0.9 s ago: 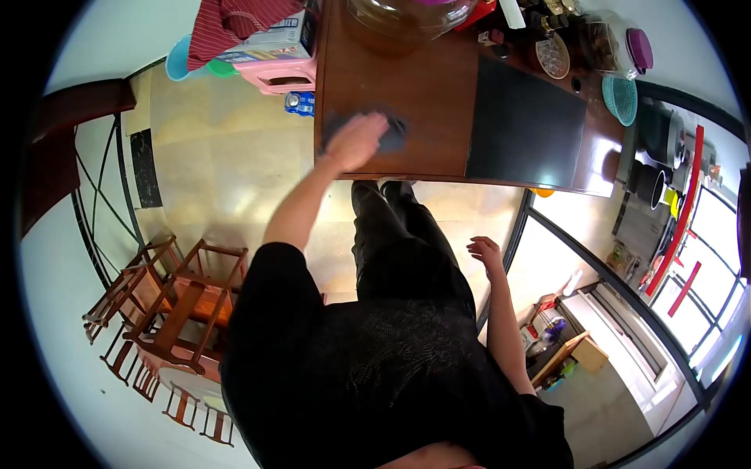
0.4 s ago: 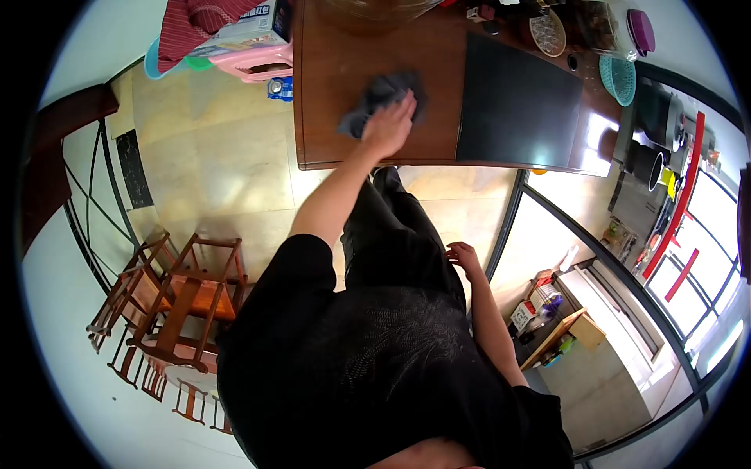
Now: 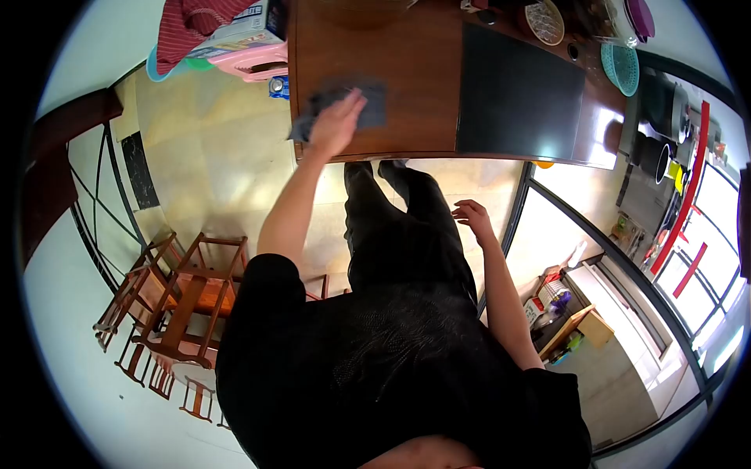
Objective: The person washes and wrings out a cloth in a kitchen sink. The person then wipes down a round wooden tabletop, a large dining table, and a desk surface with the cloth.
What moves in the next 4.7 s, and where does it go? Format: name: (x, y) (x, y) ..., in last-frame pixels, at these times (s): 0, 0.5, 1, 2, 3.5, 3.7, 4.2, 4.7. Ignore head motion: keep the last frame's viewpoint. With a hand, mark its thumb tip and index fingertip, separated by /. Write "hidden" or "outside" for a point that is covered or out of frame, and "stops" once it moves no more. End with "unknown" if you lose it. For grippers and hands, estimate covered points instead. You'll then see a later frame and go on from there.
dark grey cloth: (338, 108) (386, 73) (487, 114) (430, 137) (526, 80) (543, 118) (482, 55) (485, 55)
left hand: (352, 118)/(361, 100) (425, 61)/(412, 46) (501, 135)/(507, 123) (451, 138)/(441, 124) (545, 96)/(549, 83) (554, 140)/(562, 132) (490, 69)/(497, 54) (499, 75)/(497, 55)
right hand: (463, 207)/(456, 207) (516, 215)/(510, 216) (521, 205)/(515, 207) (531, 216)/(526, 217) (533, 222)/(527, 221) (520, 235)/(514, 235) (535, 187)/(530, 186) (525, 223)/(519, 223)

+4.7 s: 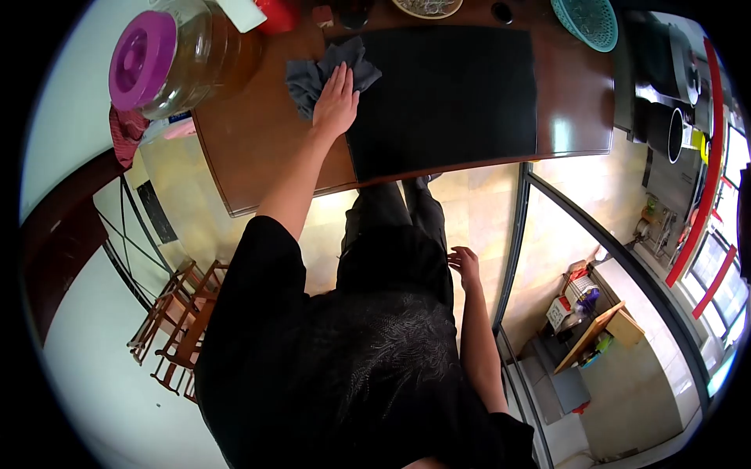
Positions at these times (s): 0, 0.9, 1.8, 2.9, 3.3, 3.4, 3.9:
dark grey cloth: (331, 76) (332, 71) (403, 59) (539, 71) (530, 129) (493, 126) (309, 141)
left hand: (358, 90)/(350, 68) (367, 87)/(355, 67) (447, 50)/(431, 32) (566, 87)/(566, 71) (530, 151)/(540, 138) (494, 147)/(502, 131) (327, 147)/(316, 129)
right hand: (458, 249)/(451, 248) (448, 244)/(441, 243) (478, 235)/(471, 234) (557, 219)/(551, 219) (539, 215)/(533, 216) (530, 207)/(524, 208) (479, 220)/(474, 222)

